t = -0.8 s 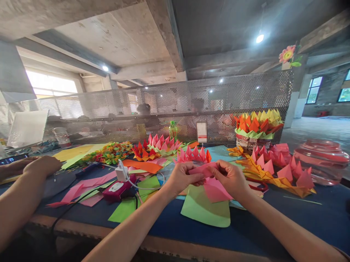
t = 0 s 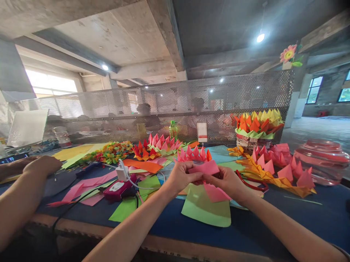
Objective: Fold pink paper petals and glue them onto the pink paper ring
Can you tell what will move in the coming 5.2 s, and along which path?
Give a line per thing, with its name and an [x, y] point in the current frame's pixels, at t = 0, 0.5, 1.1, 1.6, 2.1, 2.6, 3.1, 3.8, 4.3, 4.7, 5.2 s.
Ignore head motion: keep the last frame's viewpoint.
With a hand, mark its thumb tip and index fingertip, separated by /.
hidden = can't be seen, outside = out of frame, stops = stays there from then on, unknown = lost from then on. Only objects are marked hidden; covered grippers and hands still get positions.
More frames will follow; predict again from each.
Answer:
left hand: [209, 174]/[204, 174] [207, 174]/[205, 174] [206, 177]/[206, 176] [205, 175]/[203, 177] [206, 174]/[205, 180] [204, 171]/[202, 179] [204, 169]/[201, 179] [207, 172]/[207, 181] [205, 168]/[196, 177] [205, 168]/[201, 176] [205, 169]/[201, 177]
right hand: [203, 176]/[203, 178] [205, 175]/[204, 176] [205, 177]/[205, 177] [204, 175]/[205, 176] [205, 174]/[206, 178] [211, 168]/[217, 175] [216, 159]/[216, 173] [207, 173]/[212, 184] [208, 170]/[212, 181] [209, 170]/[213, 181] [209, 170]/[211, 179]

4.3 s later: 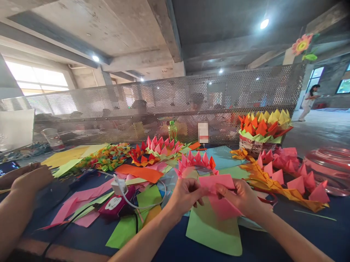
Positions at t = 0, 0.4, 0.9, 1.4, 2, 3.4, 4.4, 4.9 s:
small folded pink paper: [215, 184] [216, 184] [211, 186] [210, 191] [210, 187] [212, 190] [209, 180] [208, 178]
left hand: [212, 187]/[201, 195] [213, 188]/[207, 194] [212, 188]/[207, 194] [216, 203]/[213, 209] [214, 193]/[203, 204] [212, 195]/[215, 188] [211, 193]/[210, 183] [211, 194]/[210, 181]
right hand: [215, 187]/[219, 198] [216, 187]/[220, 199] [216, 187]/[218, 195] [211, 197]/[210, 204] [217, 183]/[219, 194] [217, 183]/[219, 191] [215, 193]/[211, 193] [214, 193]/[213, 192]

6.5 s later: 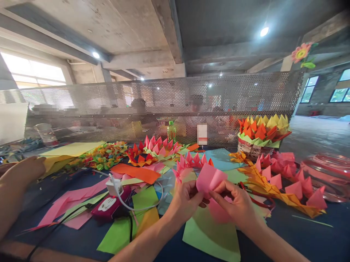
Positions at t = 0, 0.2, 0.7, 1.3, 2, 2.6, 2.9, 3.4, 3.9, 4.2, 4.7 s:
small folded pink paper: [211, 180] [209, 182] [209, 180] [211, 180] [209, 182] [208, 183] [207, 182] [208, 183] [208, 179] [214, 175] [205, 175]
left hand: [211, 192]/[209, 194] [212, 194]/[209, 194] [215, 194]/[212, 194] [215, 193]/[213, 195] [216, 196]/[213, 205] [216, 197]/[213, 208] [214, 195]/[212, 206] [213, 196]/[208, 208] [212, 192]/[209, 202] [203, 192]/[204, 180] [207, 192]/[212, 191]
right hand: [211, 191]/[215, 199] [211, 194]/[214, 201] [212, 190]/[216, 198] [213, 189]/[218, 197] [212, 191]/[217, 199] [216, 186]/[221, 184] [214, 188]/[219, 179] [216, 188]/[220, 180] [211, 192]/[210, 195] [216, 184]/[221, 190] [214, 187]/[214, 189]

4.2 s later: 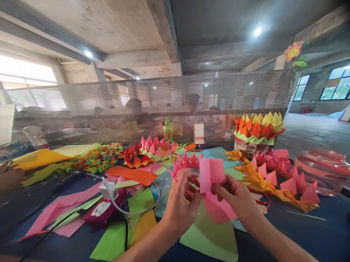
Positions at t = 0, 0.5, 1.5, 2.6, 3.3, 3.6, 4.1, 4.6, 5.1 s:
small folded pink paper: [211, 175] [202, 175] [200, 177] [201, 180] [204, 180] stops
left hand: [200, 192]/[201, 180] [204, 192]/[209, 191] [203, 190]/[201, 190] [201, 194]/[201, 187] [208, 192]/[199, 175] [207, 192]/[202, 176] [201, 182]/[205, 190] [202, 183]/[203, 191] [201, 184]/[201, 193]
right hand: [213, 183]/[218, 189] [210, 186]/[211, 188] [208, 192]/[211, 197] [204, 198]/[204, 191] [206, 195]/[206, 187] [205, 196]/[205, 187] [207, 194]/[207, 185] [206, 195]/[206, 185] [205, 195]/[203, 185]

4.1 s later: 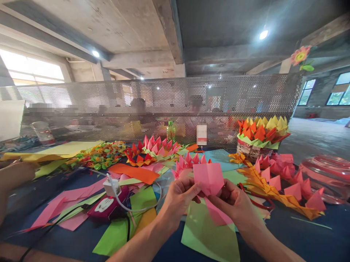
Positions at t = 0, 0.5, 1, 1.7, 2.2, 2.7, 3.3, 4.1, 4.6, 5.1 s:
left hand: [205, 183]/[208, 191] [205, 184]/[206, 192] [204, 185]/[203, 194] [207, 187]/[207, 197] [210, 191]/[208, 194] [209, 190]/[207, 201] [213, 192]/[209, 197] [209, 187]/[208, 196] [211, 192]/[210, 200] [214, 192]/[214, 203]
right hand: [210, 195]/[210, 186] [209, 196]/[209, 187] [208, 196]/[206, 186] [208, 194]/[209, 189] [209, 197]/[209, 186] [209, 197]/[209, 183] [213, 197]/[212, 183] [220, 191]/[221, 176] [214, 192]/[215, 193] [214, 191]/[219, 199]

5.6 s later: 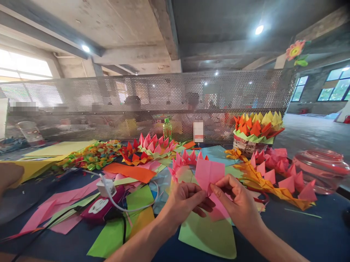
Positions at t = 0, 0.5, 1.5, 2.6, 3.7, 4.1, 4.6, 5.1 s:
small folded pink paper: [209, 175] [209, 176] [207, 179] [207, 178] [203, 179] stops
left hand: [212, 191]/[211, 202] [215, 195]/[211, 203] [213, 199]/[212, 204] [202, 188]/[199, 173] [202, 188]/[201, 193] [202, 188]/[201, 194] [202, 189]/[198, 185] [211, 191]/[210, 192]
right hand: [212, 185]/[217, 192] [212, 188]/[216, 195] [212, 189]/[218, 185] [214, 187]/[212, 183] [207, 194]/[209, 184] [205, 195]/[208, 185] [205, 197]/[208, 185] [208, 198]/[211, 187]

